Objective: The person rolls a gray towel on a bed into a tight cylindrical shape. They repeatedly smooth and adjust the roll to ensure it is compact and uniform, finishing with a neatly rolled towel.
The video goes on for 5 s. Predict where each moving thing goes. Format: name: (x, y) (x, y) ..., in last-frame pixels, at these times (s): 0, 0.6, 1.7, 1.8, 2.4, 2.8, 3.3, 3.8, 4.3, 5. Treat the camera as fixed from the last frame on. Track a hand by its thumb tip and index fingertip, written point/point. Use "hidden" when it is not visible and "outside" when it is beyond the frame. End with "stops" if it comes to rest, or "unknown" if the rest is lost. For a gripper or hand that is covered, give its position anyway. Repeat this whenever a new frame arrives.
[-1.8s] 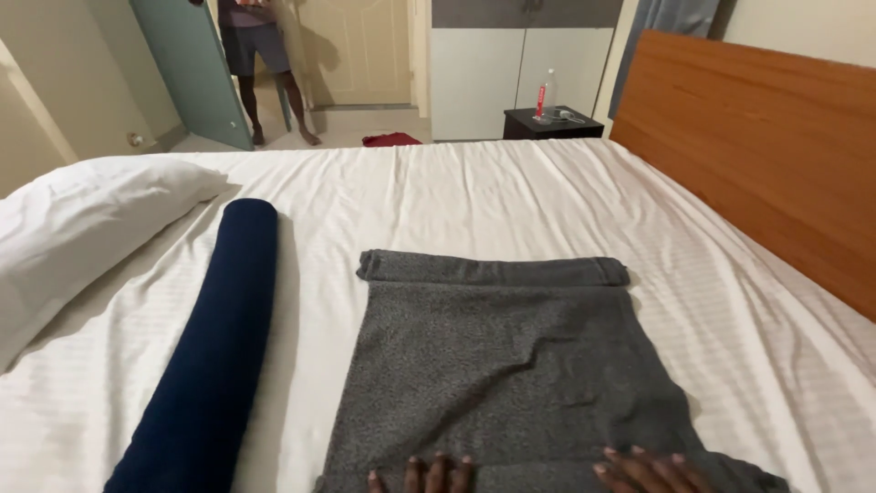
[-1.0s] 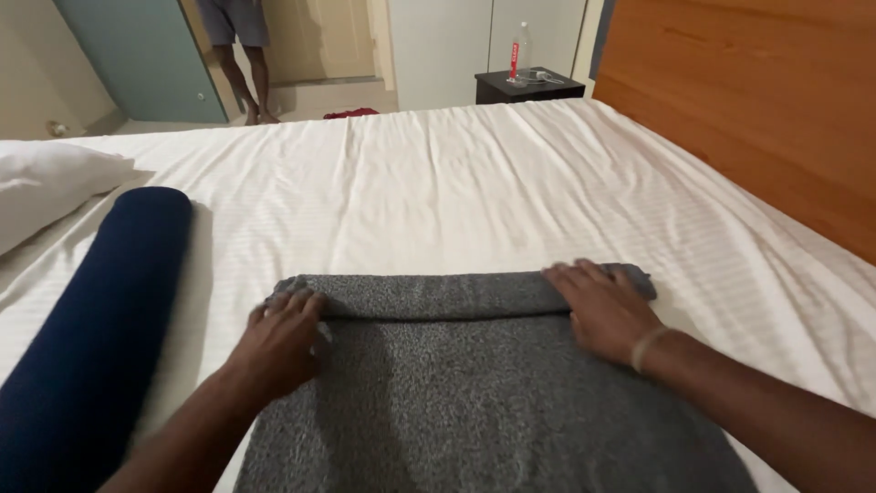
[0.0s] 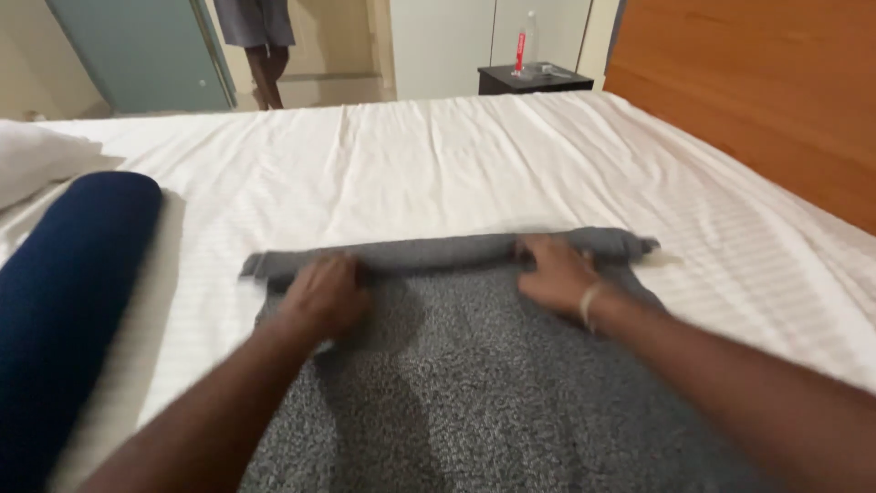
gray towel: (458, 390) (460, 373) outside outside outside (500, 473) (491, 457) (490, 454) (494, 435) (508, 471)
left hand: (363, 292)/(350, 280) (369, 369)/(336, 323) outside outside outside outside outside outside outside outside
right hand: (528, 279)/(524, 240) (532, 383)/(532, 342) outside outside outside outside outside outside outside outside

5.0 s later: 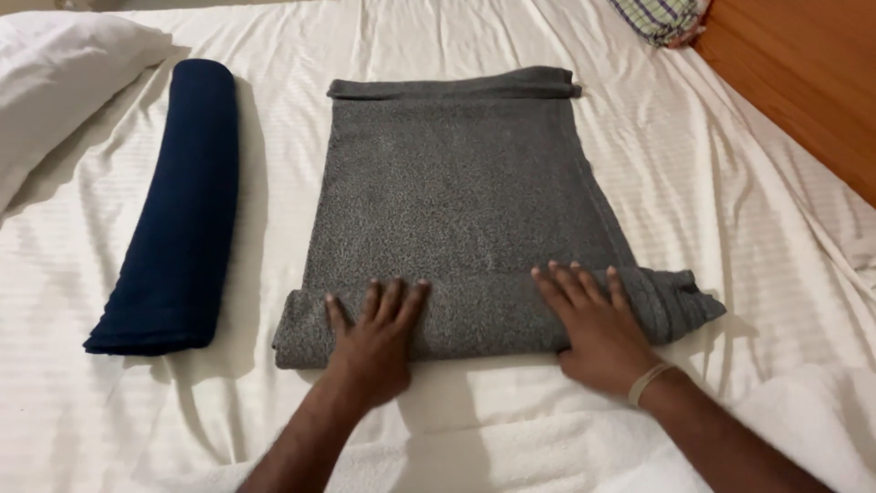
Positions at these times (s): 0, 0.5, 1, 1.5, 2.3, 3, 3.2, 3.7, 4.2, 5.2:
gray towel: (465, 225) (463, 225) (456, 222) (462, 227) (461, 243) (455, 227) (460, 240) (460, 257) (459, 255) (469, 264)
left hand: (395, 362)/(422, 281) (379, 345)/(401, 281) (373, 345)/(399, 278) (369, 344)/(397, 289) (350, 316)/(347, 290) (376, 310)/(377, 271) (367, 308)/(373, 271) (373, 345)/(373, 311) (396, 365)/(376, 303) (433, 378)/(417, 326)
right hand: (562, 352)/(530, 266) (578, 346)/(543, 268) (572, 348)/(541, 263) (590, 344)/(544, 284) (597, 306)/(586, 266) (558, 315)/(540, 257) (574, 318)/(545, 269) (592, 345)/(554, 293) (575, 363)/(553, 292) (542, 374)/(532, 295)

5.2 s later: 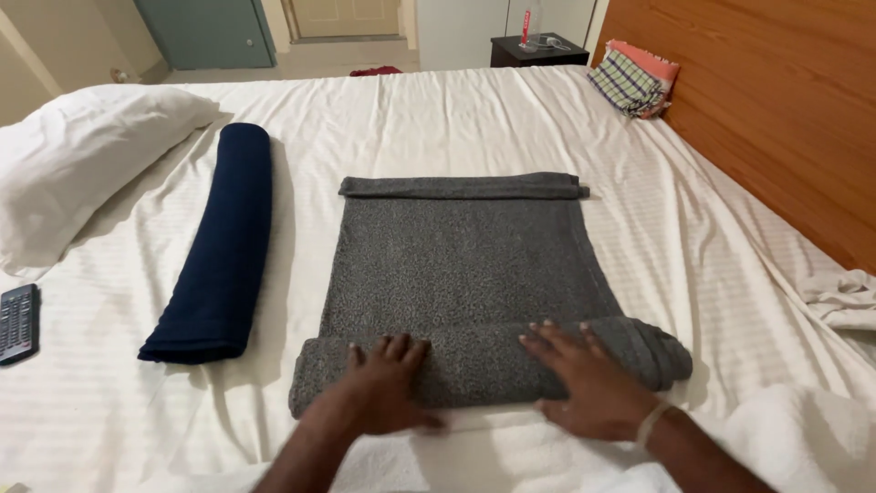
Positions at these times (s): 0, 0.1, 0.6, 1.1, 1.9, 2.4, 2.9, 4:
gray towel: (474, 297) (473, 294) (470, 294) (476, 316) (475, 305) (476, 305) (475, 299) (469, 300)
left hand: (444, 393)/(428, 351) (429, 450)/(426, 339) (388, 393)/(420, 331) (389, 411)/(425, 378) (399, 349)/(404, 336) (396, 354)/(399, 348) (394, 345)/(391, 318) (397, 326)/(387, 308)
right hand: (539, 395)/(529, 325) (536, 407)/(517, 328) (566, 385)/(518, 328) (590, 403)/(544, 367) (557, 357)/(532, 321) (565, 365)/(539, 328) (575, 334)/(569, 309) (552, 326)/(561, 297)

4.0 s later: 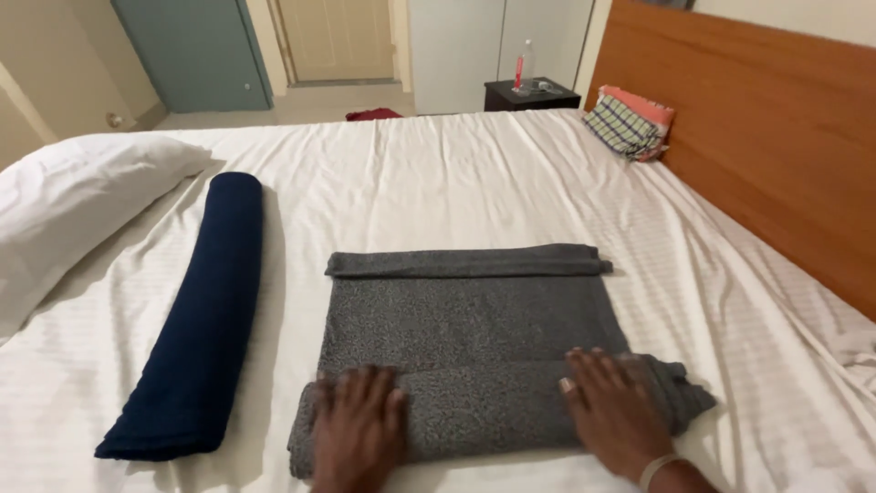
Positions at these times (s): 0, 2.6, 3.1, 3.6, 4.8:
gray towel: (478, 360) (490, 302) (484, 292) (485, 319) (488, 333)
right hand: (568, 388)/(576, 354) (441, 215)/(452, 187) (361, 198)/(369, 178) (583, 392)/(575, 367) (675, 434)/(644, 382)

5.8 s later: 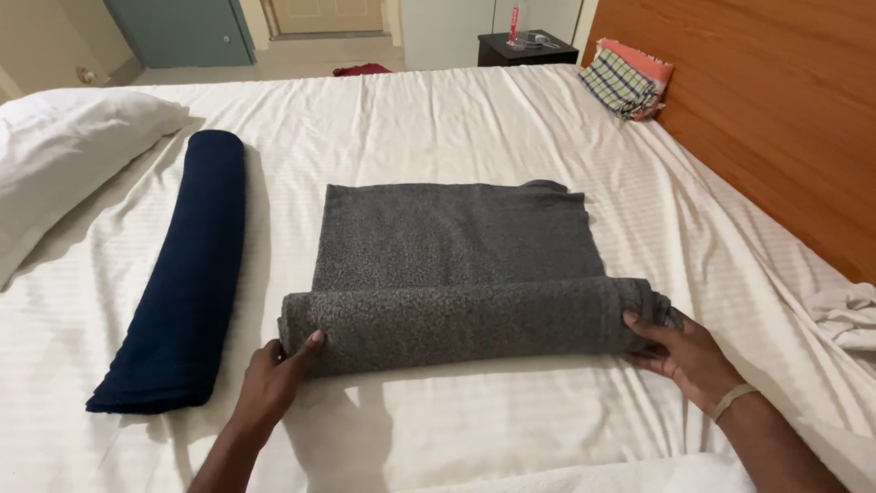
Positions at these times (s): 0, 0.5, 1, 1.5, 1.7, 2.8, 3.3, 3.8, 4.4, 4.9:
gray towel: (463, 279) (465, 288) (472, 300) (464, 292) (459, 301) (464, 295) (464, 292) (465, 294) (467, 301) (473, 303)
left hand: (319, 335)/(305, 358) (311, 327)/(296, 360) (320, 345)/(297, 377) (439, 342)/(430, 305) (436, 349)/(425, 311) (431, 384)/(434, 309) (347, 373)/(361, 308) (404, 409)/(422, 316) (380, 363)/(357, 312) (441, 313)/(433, 290)
right hand: (631, 317)/(628, 313) (629, 315)/(634, 325) (633, 325)/(651, 335) (453, 338)/(464, 303) (516, 334)/(531, 305) (543, 380)/(529, 304) (594, 379)/(599, 303) (564, 382)/(531, 306) (594, 383)/(591, 304) (461, 318)/(461, 295)

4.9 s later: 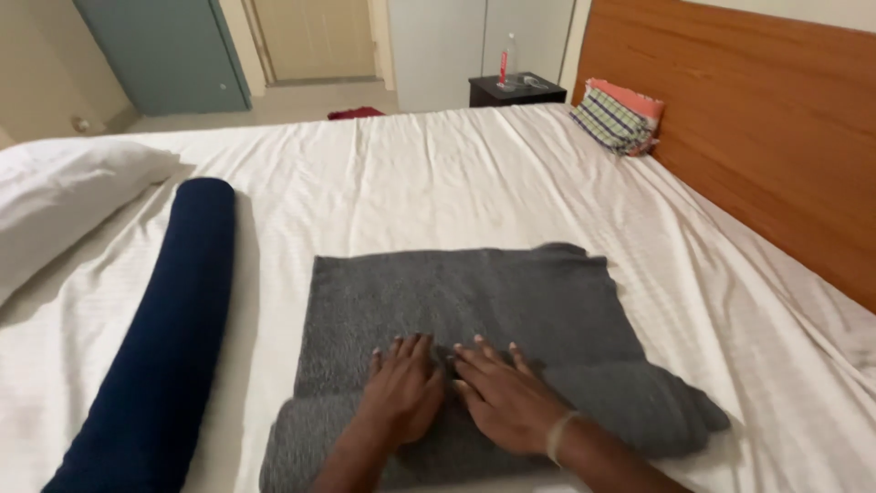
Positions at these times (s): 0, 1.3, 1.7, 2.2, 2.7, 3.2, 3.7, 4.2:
gray towel: (472, 366) (472, 368) (473, 366) (479, 405) (481, 401) (481, 389) (473, 378) (476, 377)
left hand: (437, 376)/(428, 349) (358, 400)/(328, 350) (350, 486)/(380, 397) outside/(367, 431) (338, 455)/(359, 418) (344, 418)/(353, 371) (377, 455)/(354, 374) (311, 447)/(347, 376)
right hand: (460, 388)/(459, 357) (618, 450)/(598, 399) (605, 461)/(549, 386) outside/(569, 431) (618, 439)/(588, 396) (607, 397)/(596, 362) (583, 391)/(568, 360) (603, 438)/(550, 360)

